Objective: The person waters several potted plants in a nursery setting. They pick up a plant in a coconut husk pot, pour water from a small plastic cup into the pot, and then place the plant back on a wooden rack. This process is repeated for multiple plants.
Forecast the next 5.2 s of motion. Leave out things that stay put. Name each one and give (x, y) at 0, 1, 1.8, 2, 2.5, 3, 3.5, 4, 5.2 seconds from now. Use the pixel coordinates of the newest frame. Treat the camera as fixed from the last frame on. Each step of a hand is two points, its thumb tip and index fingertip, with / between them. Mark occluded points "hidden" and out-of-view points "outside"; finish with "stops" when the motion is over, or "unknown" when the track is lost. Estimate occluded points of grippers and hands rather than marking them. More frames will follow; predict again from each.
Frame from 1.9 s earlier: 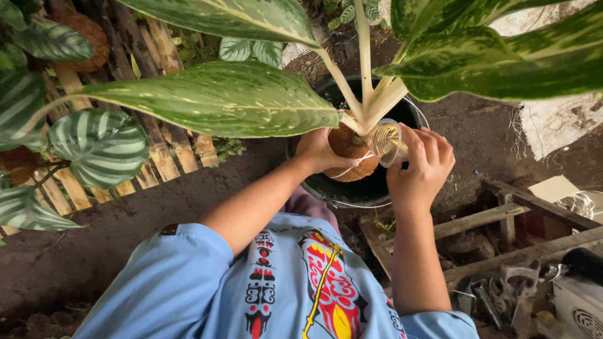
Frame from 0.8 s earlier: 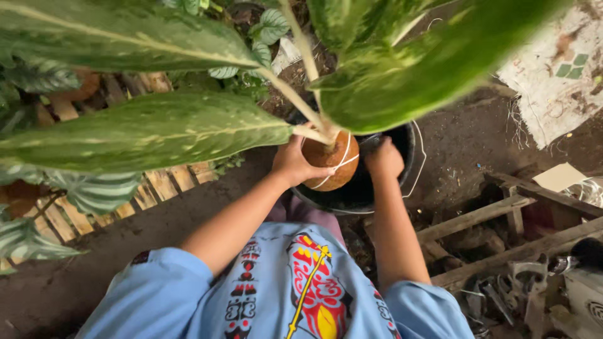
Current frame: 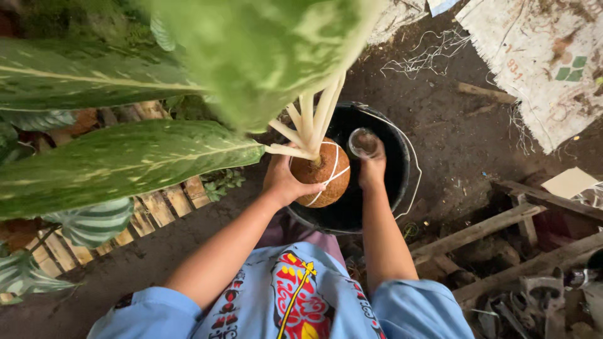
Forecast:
variegated plant in coconut husk ball pot: (321, 172) (337, 183) (337, 179) (336, 180) (334, 180) (330, 178) (319, 182) (319, 176) (336, 183)
small clear plastic cup: (364, 144) (369, 174) (374, 175) (373, 174) (370, 170) (370, 155) (363, 148) (359, 143) (370, 174)
left hand: (322, 188)/(299, 140) (344, 196)/(318, 146) (340, 193)/(317, 144) (340, 193)/(314, 143) (337, 192)/(314, 145) (332, 191)/(310, 144) (319, 199)/(294, 151) (321, 193)/(292, 144) (340, 197)/(314, 146)
right hand: (359, 150)/(367, 134) (369, 176)/(381, 161) (379, 174)/(385, 161) (380, 175)/(383, 159) (374, 174)/(367, 156) (376, 165)/(385, 147) (347, 172)/(359, 171) (353, 150)/(361, 135) (369, 175)/(383, 163)

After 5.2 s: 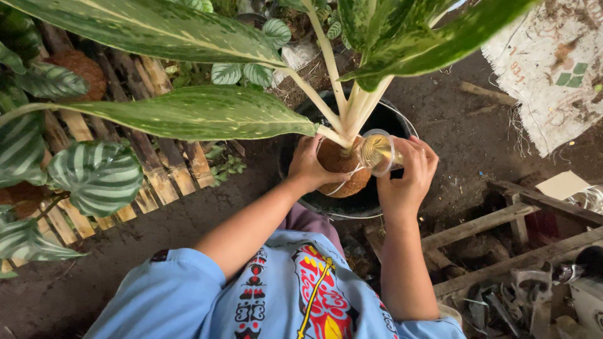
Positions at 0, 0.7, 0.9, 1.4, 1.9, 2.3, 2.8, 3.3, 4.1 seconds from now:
variegated plant in coconut husk ball pot: (343, 165) (340, 163) (339, 163) (330, 163) (325, 161) (328, 159) (338, 165) stops
small clear plastic cup: (381, 153) (376, 152) (372, 152) (376, 144) (368, 137) (363, 132) (379, 150) (376, 155) (372, 156)
left hand: (346, 178)/(323, 128) (344, 176)/(324, 128) (342, 175)/(322, 127) (330, 178)/(312, 128) (326, 178)/(305, 131) (329, 175)/(309, 126) (341, 179)/(320, 127) stops
right hand: (379, 154)/(394, 141) (381, 156)/(383, 137) (377, 160)/(374, 138) (381, 150)/(390, 136) (351, 148)/(368, 142) (358, 139)/(366, 124) (375, 155)/(391, 138) (376, 157)/(389, 143) (377, 162)/(381, 143)

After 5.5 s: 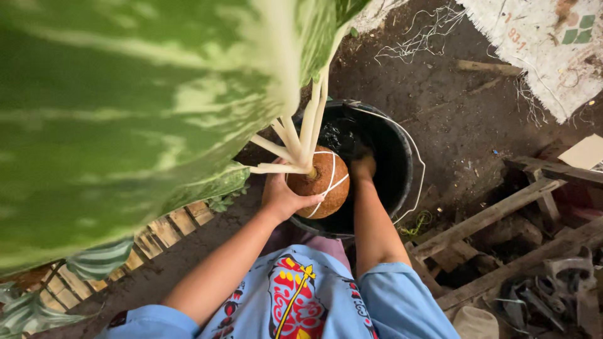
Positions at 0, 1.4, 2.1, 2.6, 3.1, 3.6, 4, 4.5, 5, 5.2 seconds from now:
variegated plant in coconut husk ball pot: (318, 182) (327, 189) (328, 189) (322, 188) (313, 188) (318, 187) (327, 193) stops
small clear plastic cup: hidden (357, 179) (357, 182) (361, 151) (364, 148) (366, 144) (354, 176) (355, 188) (360, 198) (361, 196)
left hand: (321, 198)/(297, 155) (333, 201)/(305, 149) (335, 200)/(307, 148) (326, 203)/(299, 154) (317, 205)/(293, 161) (322, 204)/(293, 154) (332, 207)/(306, 154) stops
right hand: (348, 150)/(358, 145) (360, 181)/(369, 167) (367, 193)/(360, 172) (368, 160)/(375, 146) (348, 157)/(360, 158) (360, 153)/(371, 140) (352, 175)/(368, 161) (357, 189)/(367, 179) (363, 197)/(371, 186) (368, 200)/(372, 187)

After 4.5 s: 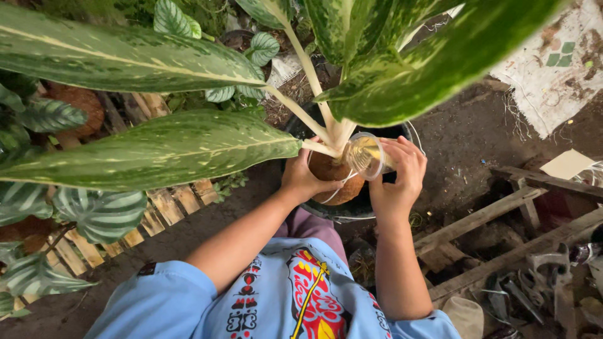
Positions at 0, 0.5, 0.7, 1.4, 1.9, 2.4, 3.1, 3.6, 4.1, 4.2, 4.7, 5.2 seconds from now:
variegated plant in coconut husk ball pot: (335, 173) (334, 174) (335, 174) (333, 173) (323, 172) (322, 167) (337, 169) (341, 170) (339, 167) (339, 167) (335, 165) (332, 164)
small clear plastic cup: (369, 156) (375, 163) (375, 162) (375, 158) (359, 150) (365, 148) (377, 143) (371, 149) (370, 153) (370, 153) (389, 150) hidden
left hand: (341, 186)/(317, 134) (339, 186)/(315, 136) (339, 186)/(315, 136) (337, 186)/(314, 137) (325, 185)/(300, 140) (325, 183)/(307, 146) (340, 181)/(319, 138) (346, 182)/(323, 132) (344, 178)/(321, 133) (344, 178)/(323, 133) (338, 178)/(315, 132) (332, 180)/(310, 129)
right hand: (370, 159)/(382, 147) (376, 164)/(386, 151) (381, 167)/(387, 151) (371, 160)/(371, 153) (361, 156)/(372, 146) (349, 145)/(357, 135) (373, 153)/(386, 128) (371, 154)/(382, 135) (373, 157)/(379, 138) (375, 157)/(379, 137) (381, 158)/(396, 139) (350, 160)/(368, 154)

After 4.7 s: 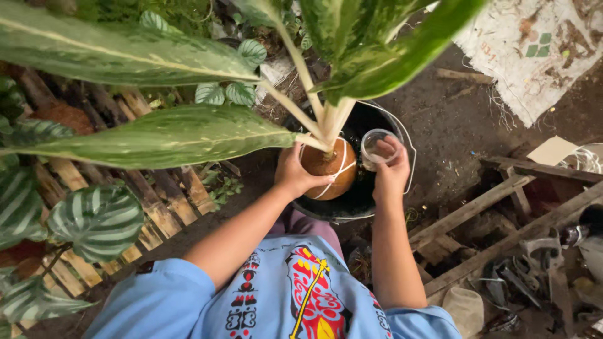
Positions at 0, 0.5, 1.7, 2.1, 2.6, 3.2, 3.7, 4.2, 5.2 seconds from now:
variegated plant in coconut husk ball pot: (328, 167) (325, 166) (352, 172) (352, 161) (350, 168) (358, 172) (362, 169) (346, 171) (356, 173)
left hand: (332, 179)/(307, 135) (326, 182)/(302, 133) (360, 194)/(344, 129) (366, 168)/(354, 121) (363, 170)/(357, 130) (379, 184)/(356, 131) (379, 185)/(347, 126) (361, 178)/(332, 135) (375, 183)/(347, 141)
right hand: (373, 157)/(386, 137) (342, 160)/(360, 153) (355, 144)/(348, 122) (394, 154)/(365, 129) (391, 151)/(354, 138) (400, 158)/(364, 143) (406, 153)/(369, 142) (383, 146)/(354, 145) (397, 147)/(352, 144)

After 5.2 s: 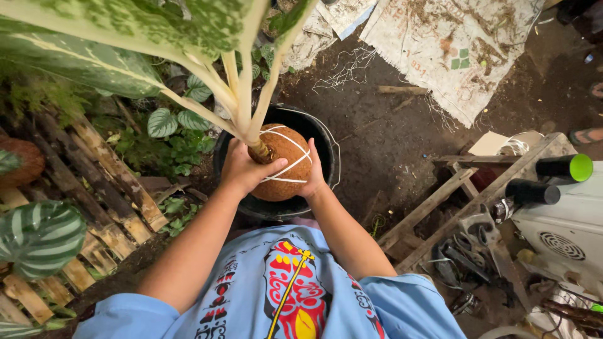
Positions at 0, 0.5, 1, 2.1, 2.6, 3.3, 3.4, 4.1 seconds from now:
right hand: (313, 138)/(276, 141) (307, 142)/(277, 140) (306, 146)/(280, 141) (306, 143)/(287, 145) (305, 151)/(286, 150) (291, 161)/(299, 142) (292, 160)/(298, 142) (314, 134)/(290, 135)

